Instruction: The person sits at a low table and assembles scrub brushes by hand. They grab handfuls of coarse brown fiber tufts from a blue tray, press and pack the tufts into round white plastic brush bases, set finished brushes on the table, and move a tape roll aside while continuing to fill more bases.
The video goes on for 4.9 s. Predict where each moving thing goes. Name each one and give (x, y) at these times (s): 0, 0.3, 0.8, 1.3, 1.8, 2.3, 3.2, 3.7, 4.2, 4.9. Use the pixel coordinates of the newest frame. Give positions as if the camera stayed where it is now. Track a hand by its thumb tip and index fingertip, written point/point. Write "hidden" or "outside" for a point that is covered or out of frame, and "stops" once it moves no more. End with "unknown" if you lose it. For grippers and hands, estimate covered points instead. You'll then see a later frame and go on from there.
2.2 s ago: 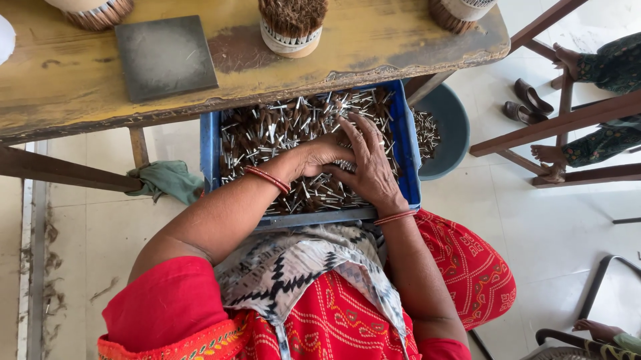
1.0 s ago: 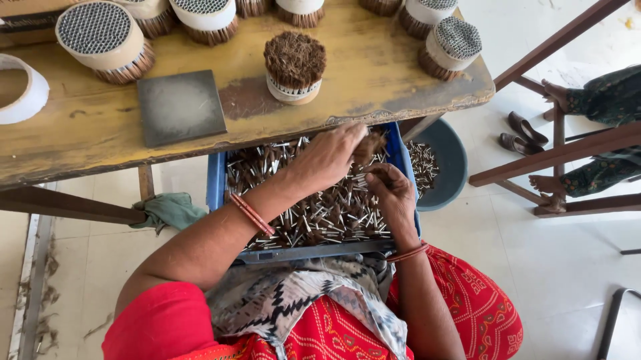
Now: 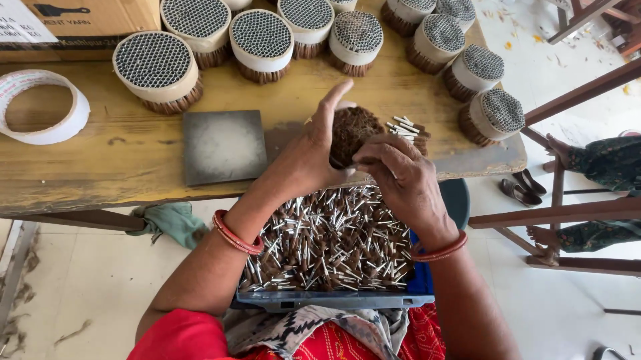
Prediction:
round brown bristle bundle in white band: (353, 136) (358, 132) (366, 137) (362, 142) (353, 136) (347, 125) (343, 134) (347, 129) (336, 128) (343, 122)
left hand: (361, 171)/(341, 78) (369, 170)/(348, 78) (372, 174)/(362, 88) (377, 184)/(364, 90) (377, 175)/(347, 78) (366, 163)/(321, 70) (356, 177)/(318, 78) (344, 146)/(340, 98) (343, 156)/(316, 103) (352, 165)/(358, 103)
right hand: (365, 166)/(362, 154) (365, 158)/(360, 150) (375, 169)/(363, 158) (381, 159)/(375, 156) (342, 196)/(357, 112) (424, 119)/(377, 86) (341, 183)/(348, 112) (352, 155)/(365, 89) (361, 157)/(367, 109) (375, 167)/(349, 132)

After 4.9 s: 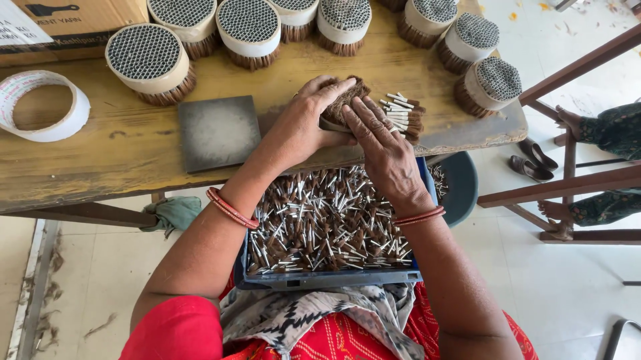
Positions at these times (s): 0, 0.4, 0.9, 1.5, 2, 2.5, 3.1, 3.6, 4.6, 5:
round brown bristle bundle in white band: (343, 103) (346, 105) (342, 89) (350, 104) (351, 105) (353, 111) (354, 109) (352, 109) (339, 108) (343, 117)
left hand: (351, 143)/(353, 78) (365, 144)/(334, 57) (366, 115)/(319, 46) (369, 140)/(329, 48) (367, 142)/(333, 50) (363, 145)/(360, 77) (369, 147)/(344, 58) (350, 131)/(340, 78) (325, 133)/(323, 78) (329, 152)/(337, 88)
right hand: (374, 143)/(346, 108) (380, 118)/(370, 84) (408, 136)/(403, 122) (394, 135)/(398, 128) (379, 131)/(374, 119) (379, 131)/(362, 125) (362, 114)/(371, 73) (357, 139)/(360, 72) (344, 140)/(357, 88) (336, 155)/(350, 82)

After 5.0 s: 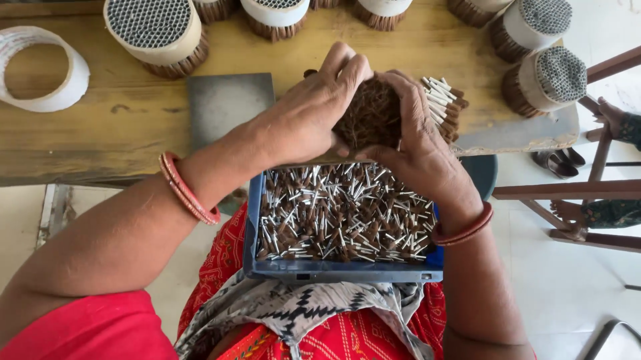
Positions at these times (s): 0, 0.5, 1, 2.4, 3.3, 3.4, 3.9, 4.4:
round brown bristle bundle in white band: (369, 115) (369, 91) (364, 101) (230, 110) (192, 123) (259, 143) (244, 117) (254, 93)
left hand: (346, 151)/(365, 79) (342, 127)/(339, 58) (337, 140)/(362, 60) (252, 146)/(203, 47) (288, 180)/(212, 65) (249, 171)/(207, 66) (277, 156)/(195, 67) (277, 132)/(226, 70)
right hand: (355, 159)/(383, 75) (370, 140)/(391, 67) (355, 143)/(384, 63) (465, 202)/(478, 174) (458, 239)/(465, 218) (457, 237)/(464, 217) (454, 236)/(459, 216) (450, 236)/(454, 218)

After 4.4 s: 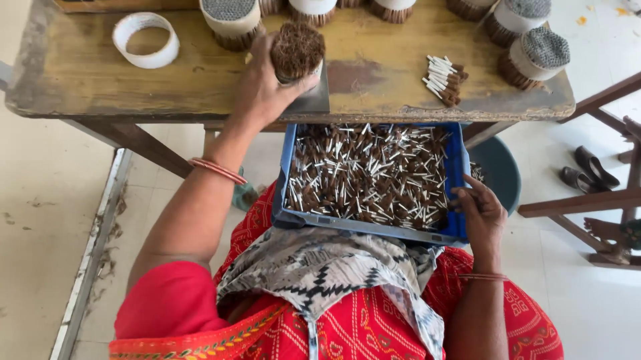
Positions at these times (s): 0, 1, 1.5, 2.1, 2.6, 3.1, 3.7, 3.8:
round brown bristle bundle in white band: (297, 54) (302, 78) (297, 69) (300, 58) (299, 44) (306, 47) (305, 68) (302, 50)
left hand: (312, 86)/(279, 37) (322, 110)/(297, 52) (315, 99)/(271, 27) (320, 97)/(276, 29) (322, 81)/(282, 30) (330, 96)/(304, 28) (325, 103)/(301, 43) (326, 98)/(300, 33)

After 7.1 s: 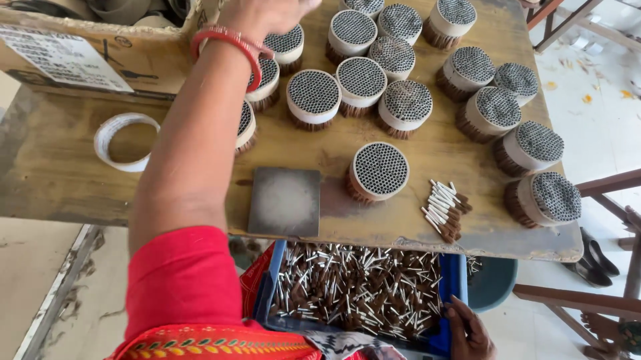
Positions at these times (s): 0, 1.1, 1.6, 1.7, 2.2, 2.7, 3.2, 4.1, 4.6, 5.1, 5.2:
round brown bristle bundle in white band: (314, 99) (314, 99) (314, 99) (314, 99) (314, 99) (314, 99) (317, 37) (322, 11) outside hidden hidden
round brown bristle bundle in white band: (352, 35) (352, 35) (352, 35) (352, 35) (352, 35) (352, 35) (352, 35) (352, 35) (355, 27) (317, 7) (315, 10)
right hand: (451, 314)/(455, 302) (438, 317)/(440, 303) (438, 317)/(440, 302) (439, 318)/(440, 303) (442, 317)/(443, 303) (441, 315)/(444, 302) (441, 315)/(442, 301) (447, 316)/(448, 304) (442, 314)/(442, 301) stops

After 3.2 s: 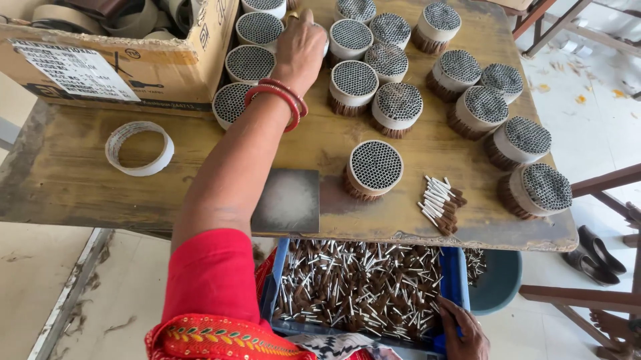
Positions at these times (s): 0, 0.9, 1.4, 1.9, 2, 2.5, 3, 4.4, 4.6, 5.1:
white tape ring: (139, 148) (139, 148) (139, 148) (139, 148) (139, 148) (139, 148) (139, 148) (139, 148) (137, 148) (363, 195)
round brown bristle bundle in white band: (312, 42) (317, 17) (319, 1) hidden hidden hidden hidden hidden hidden hidden
round brown bristle bundle in white band: (354, 87) (354, 87) (354, 87) (354, 87) (354, 87) (320, 53) (312, 53) stops
round brown bristle bundle in white band: (351, 40) (351, 40) (348, 30) (311, 13) (308, 16) (308, 16) (308, 16) hidden hidden hidden
right hand: (443, 311)/(444, 297) (451, 313)/(451, 300) (444, 310)/(444, 297) (444, 310)/(445, 297) (443, 311)/(444, 297) (443, 311)/(443, 298) (441, 310)/(439, 296) (436, 307)/(434, 294) (434, 308)/(430, 296) (438, 311)/(432, 299)

